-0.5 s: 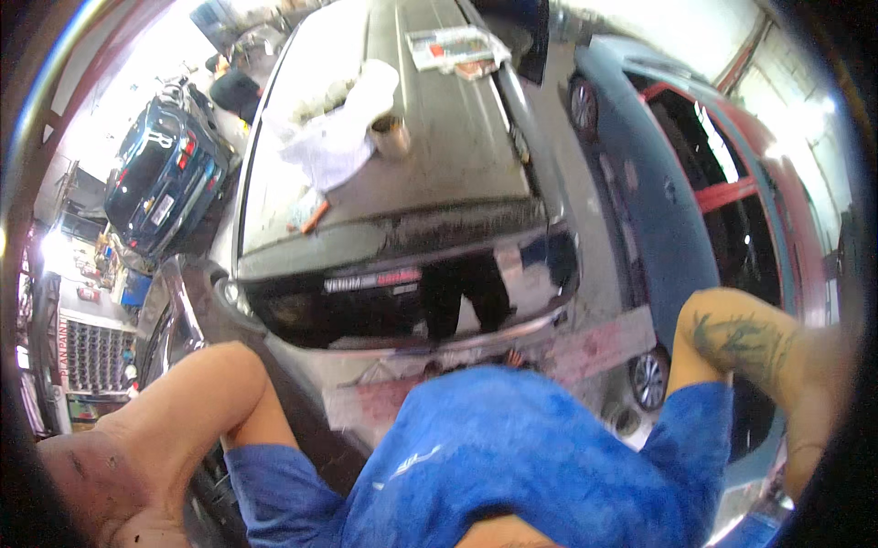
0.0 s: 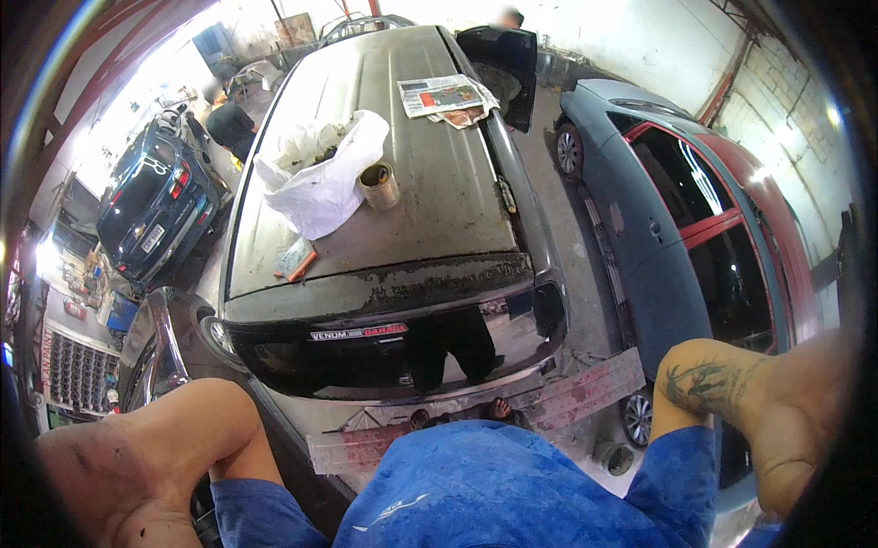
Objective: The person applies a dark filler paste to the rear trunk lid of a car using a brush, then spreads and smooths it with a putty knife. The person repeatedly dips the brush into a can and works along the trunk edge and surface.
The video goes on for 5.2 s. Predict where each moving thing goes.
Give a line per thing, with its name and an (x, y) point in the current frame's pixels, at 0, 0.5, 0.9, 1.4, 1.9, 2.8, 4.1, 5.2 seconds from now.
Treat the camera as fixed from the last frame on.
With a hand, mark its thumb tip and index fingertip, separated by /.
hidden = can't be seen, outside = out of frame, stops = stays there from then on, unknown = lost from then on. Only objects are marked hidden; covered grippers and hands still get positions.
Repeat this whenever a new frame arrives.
wide metal putty knife with orange grip: (296, 259) (296, 259) (296, 259) (296, 259) (296, 259) (297, 255) (296, 258) (337, 274)
narrow scraper with dark wrapped handle: (506, 196) (506, 196) (506, 196) (506, 196) (506, 196) (511, 191) (537, 216) (559, 235)
right hand: (720, 496)/(740, 496) (595, 308)/(596, 301) (556, 247)/(558, 242) (457, 267)/(457, 259) (520, 199)/(527, 195) (511, 199)/(524, 202) (552, 219)/(548, 224) (577, 243)/(570, 247)

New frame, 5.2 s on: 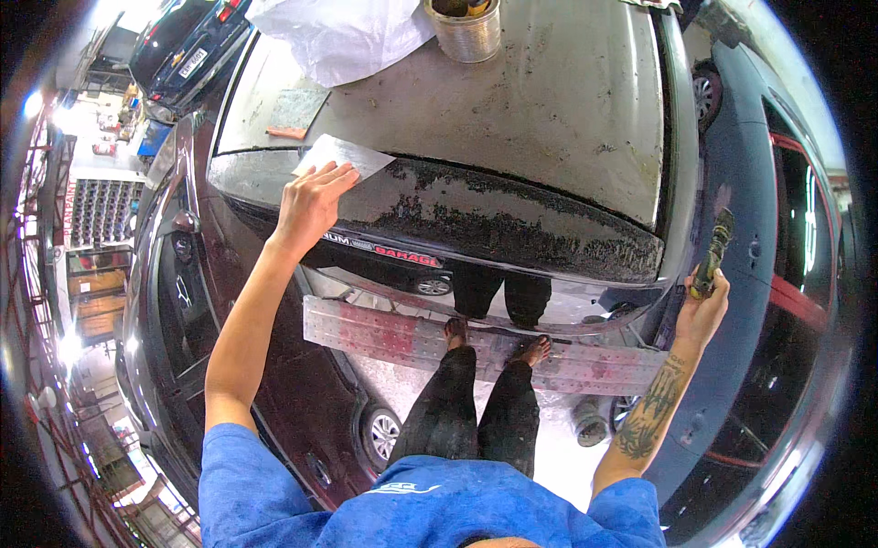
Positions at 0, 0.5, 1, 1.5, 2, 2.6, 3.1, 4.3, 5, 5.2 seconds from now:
wide metal putty knife with orange grip: (343, 162) (422, 139) (478, 109) (498, 100) (508, 117) (545, 175) (579, 171) (607, 140) (600, 91) (609, 69)
narrow scraper with dark wrapped handle: (713, 253) (715, 274) (712, 283) (706, 291) (696, 301) (701, 309) (696, 302) (683, 319) (686, 326) (688, 332)
left hand: (336, 183)/(355, 168) (407, 164)/(430, 152) (454, 128)/(475, 120) (465, 117)/(482, 110) (482, 131)/(491, 124) (500, 190)/(529, 180) (539, 187)/(559, 181) (567, 144)/(580, 142) (581, 70)/(573, 61) (598, 61)/(585, 61)
right hand: (720, 271)/(709, 267) (719, 293)/(707, 290) (712, 302)/(702, 297) (699, 312)/(691, 303) (687, 319)/(680, 311) (693, 327)/(687, 318) (686, 322)/(681, 313) (670, 336)/(666, 331) (673, 343)/(668, 341) (675, 352)/(671, 349)

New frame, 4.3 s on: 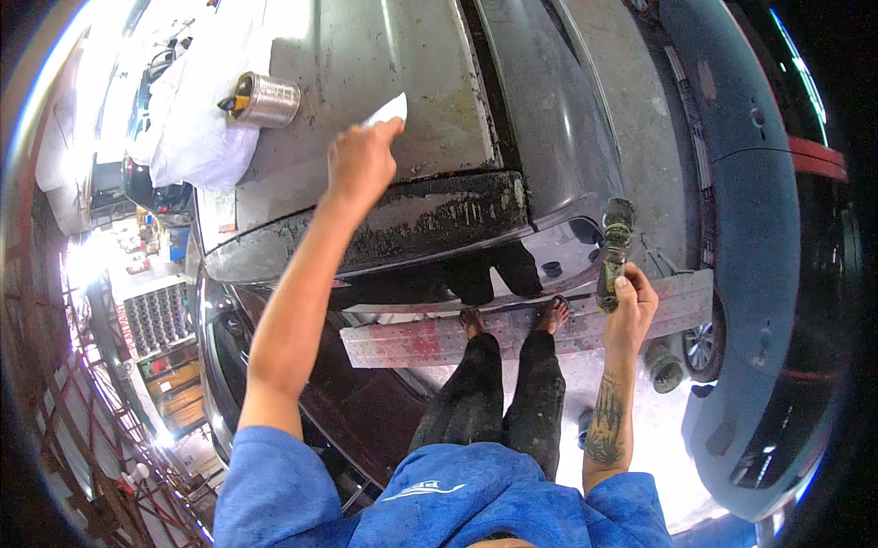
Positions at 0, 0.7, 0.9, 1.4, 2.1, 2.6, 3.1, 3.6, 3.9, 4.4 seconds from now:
wide metal putty knife with orange grip: (383, 116) (387, 63) (376, 38) (368, 18) (426, 78) (430, 19) (430, 2) (428, 14) (432, 131) (431, 152)
narrow scraper with dark wrapped handle: (615, 253) (626, 261) (630, 269) (611, 273) (621, 286) (616, 285) (622, 292) (621, 299) (622, 304) (620, 313)
left hand: (380, 136)/(397, 123) (371, 54)/(367, 51) (378, 35)/(373, 43) (371, 9)/(358, 15) (445, 92)/(447, 92) (420, 39)/(434, 35) (421, 19)/(432, 14) (423, 32)/(432, 24) (432, 149)/(455, 128) (440, 176)/(465, 150)
right hand: (619, 278)/(614, 272) (629, 284)/(625, 283) (632, 296)/(629, 292) (614, 303)/(613, 295) (623, 315)/(620, 308) (618, 314)/(615, 307) (624, 322)/(623, 314) (622, 327)/(621, 321) (624, 334)/(623, 328) (622, 341)/(621, 332)

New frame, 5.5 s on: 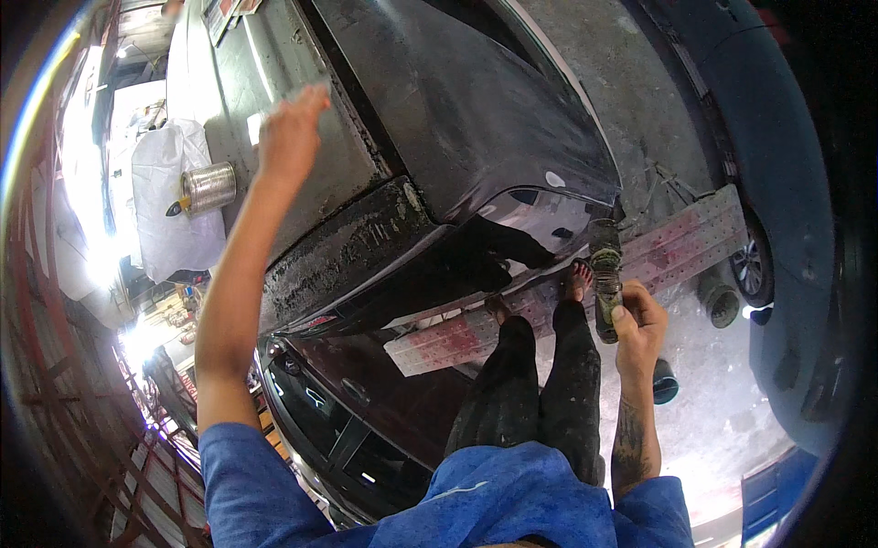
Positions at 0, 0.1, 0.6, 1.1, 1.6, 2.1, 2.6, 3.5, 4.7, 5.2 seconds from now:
wide metal putty knife with orange grip: (285, 116) (281, 73) (272, 47) (272, 27) (270, 26) (309, 106) (289, 34) (291, 36) (277, 119) (311, 184)
narrow scraper with dark wrapped handle: (606, 278) (610, 275) (606, 272) (603, 272) (608, 270) (604, 273) (596, 276) (609, 278) (625, 276) (587, 285)
left hand: (305, 115)/(317, 99) (290, 83)/(304, 62) (276, 57)/(295, 36) (274, 45)/(291, 23) (267, 39)/(284, 19) (310, 124)/(311, 99) (291, 54)/(301, 40) (289, 52)/(300, 35) (270, 139)/(282, 112) (309, 209)/(327, 194)
right hand: (614, 313)/(612, 301) (616, 311)/(615, 300) (613, 304)/(611, 294) (608, 300)/(607, 292) (613, 295)/(611, 291) (610, 299)/(609, 295) (604, 302)/(603, 300) (614, 302)/(612, 302) (625, 303)/(622, 295) (587, 314)/(589, 293)

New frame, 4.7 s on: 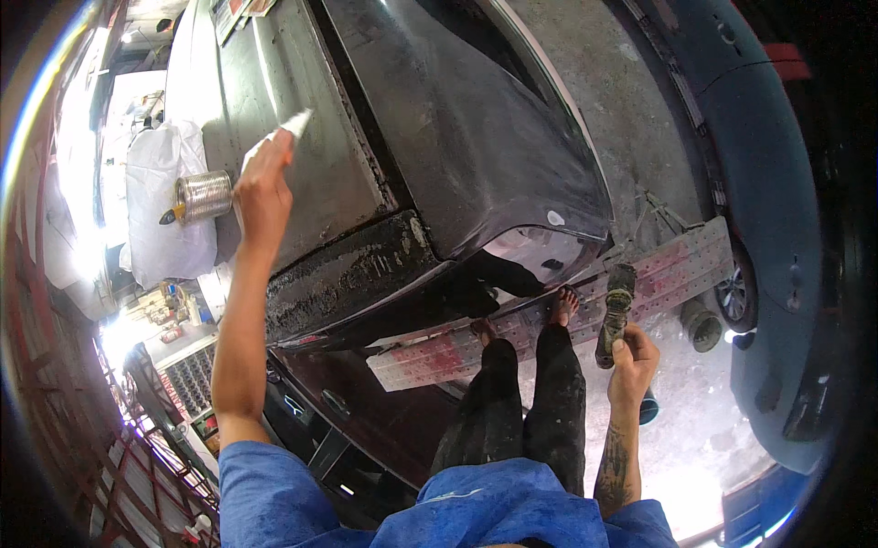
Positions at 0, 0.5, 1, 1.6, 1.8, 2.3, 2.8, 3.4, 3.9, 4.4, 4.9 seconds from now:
wide metal putty knife with orange grip: (283, 136) (314, 207) (311, 187) (328, 185) (320, 185) (329, 175) (312, 185) (275, 221) (269, 231) stops
narrow scraper with dark wrapped handle: (616, 314) (581, 322) (563, 345) (548, 353) (548, 355) (550, 354) (547, 354) (445, 282) (411, 241) stops
left hand: (274, 156)/(288, 129) (309, 232)/(329, 220) (317, 225)/(335, 215) (326, 216)/(349, 206) (324, 214)/(348, 204) (320, 205)/(347, 199) (309, 203)/(342, 198) (269, 239)/(283, 215) (264, 250)/(272, 225) stops
right hand: (615, 340)/(612, 331) (579, 350)/(581, 330) (558, 369)/(565, 352) (544, 378)/(549, 362) (545, 378)/(548, 364) (547, 379)/(552, 362) (547, 377)/(549, 362) (464, 309)/(451, 254) (421, 267)/(416, 230) (416, 256)/(412, 218) (420, 266)/(418, 226)

